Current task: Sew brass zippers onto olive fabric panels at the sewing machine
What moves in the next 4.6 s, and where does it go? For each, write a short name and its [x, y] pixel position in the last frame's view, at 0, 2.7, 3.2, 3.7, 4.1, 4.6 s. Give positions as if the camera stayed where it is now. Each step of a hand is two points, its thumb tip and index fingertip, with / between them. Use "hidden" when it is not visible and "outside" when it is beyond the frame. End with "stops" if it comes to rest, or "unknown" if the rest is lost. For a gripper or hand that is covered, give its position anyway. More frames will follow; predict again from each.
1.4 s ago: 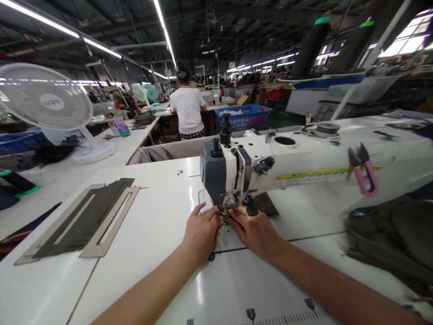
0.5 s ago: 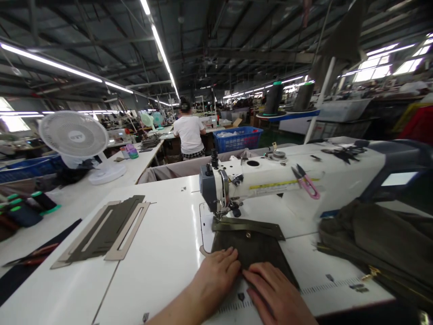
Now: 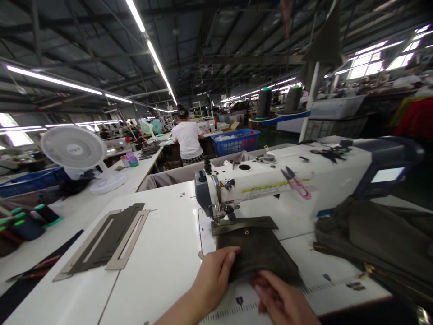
olive fabric panel with brass zipper: [250, 248] [250, 230] [245, 227] [252, 240] [250, 235] [253, 237]
left hand: [235, 260]/[241, 251] [289, 280]/[292, 253] [293, 272]/[293, 249] [218, 236]/[219, 232] [211, 229]/[217, 228] [217, 236]/[220, 232]

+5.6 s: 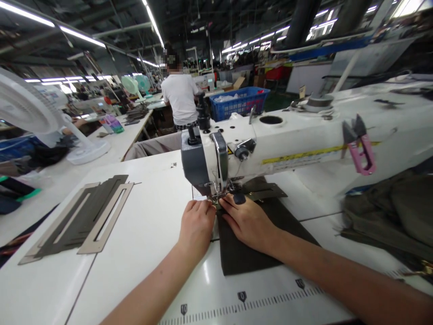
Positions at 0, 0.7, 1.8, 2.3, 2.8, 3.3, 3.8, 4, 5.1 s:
olive fabric panel with brass zipper: [258, 217] [256, 217] [235, 251] [239, 264] [246, 263] [246, 263] [243, 265] [246, 265] [257, 224]
left hand: [213, 211]/[215, 213] [212, 208]/[213, 212] [216, 246]/[225, 233] [237, 238]/[237, 226] [228, 230]/[236, 230] [236, 228]/[239, 228] [227, 219]/[233, 219] [225, 229]/[237, 226] [211, 216]/[216, 218]
right hand: [226, 213]/[219, 206] [224, 205]/[221, 207] [257, 310]/[241, 277] [266, 239]/[262, 247] [272, 263]/[261, 261] [271, 262]/[259, 260] [275, 246]/[263, 249] [276, 241]/[265, 246] [227, 236]/[219, 226]

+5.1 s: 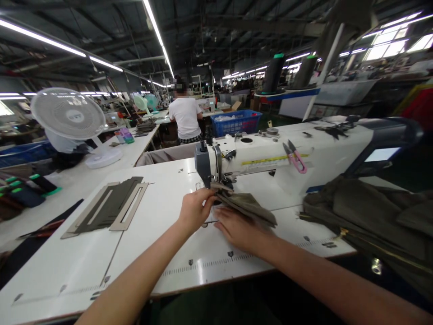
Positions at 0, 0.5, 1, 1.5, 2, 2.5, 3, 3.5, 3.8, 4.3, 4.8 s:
olive fabric panel with brass zipper: [242, 204] [244, 201] [241, 221] [242, 224] [243, 224] [244, 226] [240, 226] [240, 225] [238, 224] [235, 218] [236, 214]
left hand: [212, 197]/[215, 198] [213, 195]/[217, 196] [215, 216]/[222, 212] [215, 215]/[218, 211] [215, 214]/[218, 214] [215, 211]/[216, 215] [213, 211]/[221, 205] [215, 211]/[223, 207] [215, 210]/[221, 206] [212, 211]/[220, 204] [211, 212]/[218, 207]

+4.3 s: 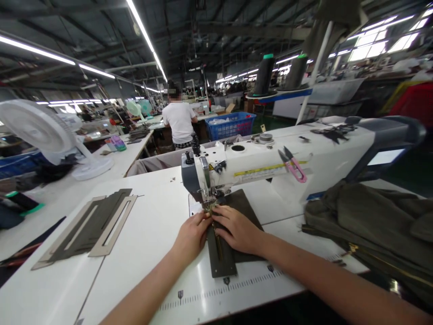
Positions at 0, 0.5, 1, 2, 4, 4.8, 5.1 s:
olive fabric panel with brass zipper: [231, 235] [232, 230] [235, 232] [233, 217] [227, 214] [231, 209] [229, 209]
left hand: [205, 227]/[214, 219] [204, 230]/[212, 223] [209, 245]/[216, 238] [209, 229]/[216, 223] [212, 237]/[215, 241] [209, 240]/[216, 229] [204, 228]/[209, 224]
right hand: [218, 227]/[211, 217] [217, 227]/[214, 225] [223, 272]/[216, 254] [224, 243]/[213, 239] [218, 212]/[218, 210] [219, 235]/[211, 225] [219, 229]/[211, 226]

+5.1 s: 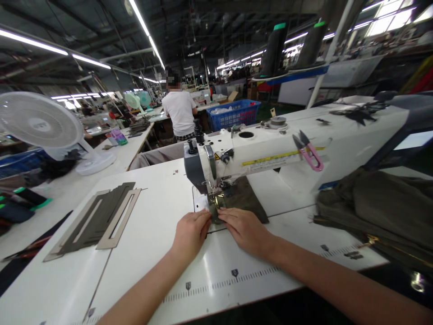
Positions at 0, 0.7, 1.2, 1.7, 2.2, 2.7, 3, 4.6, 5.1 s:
olive fabric panel with brass zipper: [235, 201] [236, 202] [233, 201] [232, 197] [233, 192] [231, 195] [231, 194] [234, 220] [240, 212]
left hand: [209, 222]/[214, 217] [212, 219]/[215, 217] [210, 219]/[216, 215] [211, 218]/[217, 216] [211, 208]/[214, 207] [210, 208]/[214, 208] [211, 207]/[214, 207] [216, 232]/[213, 242] [266, 255]/[270, 229]
right hand: [225, 222]/[216, 220] [227, 220]/[217, 216] [225, 221]/[217, 212] [225, 216]/[216, 212] [221, 205]/[214, 205] stops

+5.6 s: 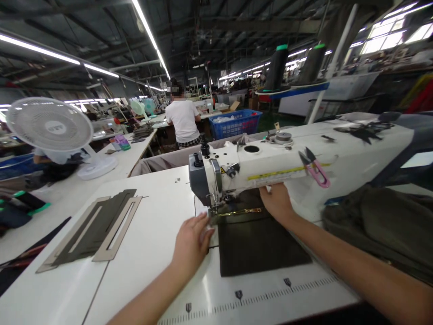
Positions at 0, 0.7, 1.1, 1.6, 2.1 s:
left hand: [214, 230]/[218, 224] [212, 222]/[218, 224] [212, 220]/[217, 222] stops

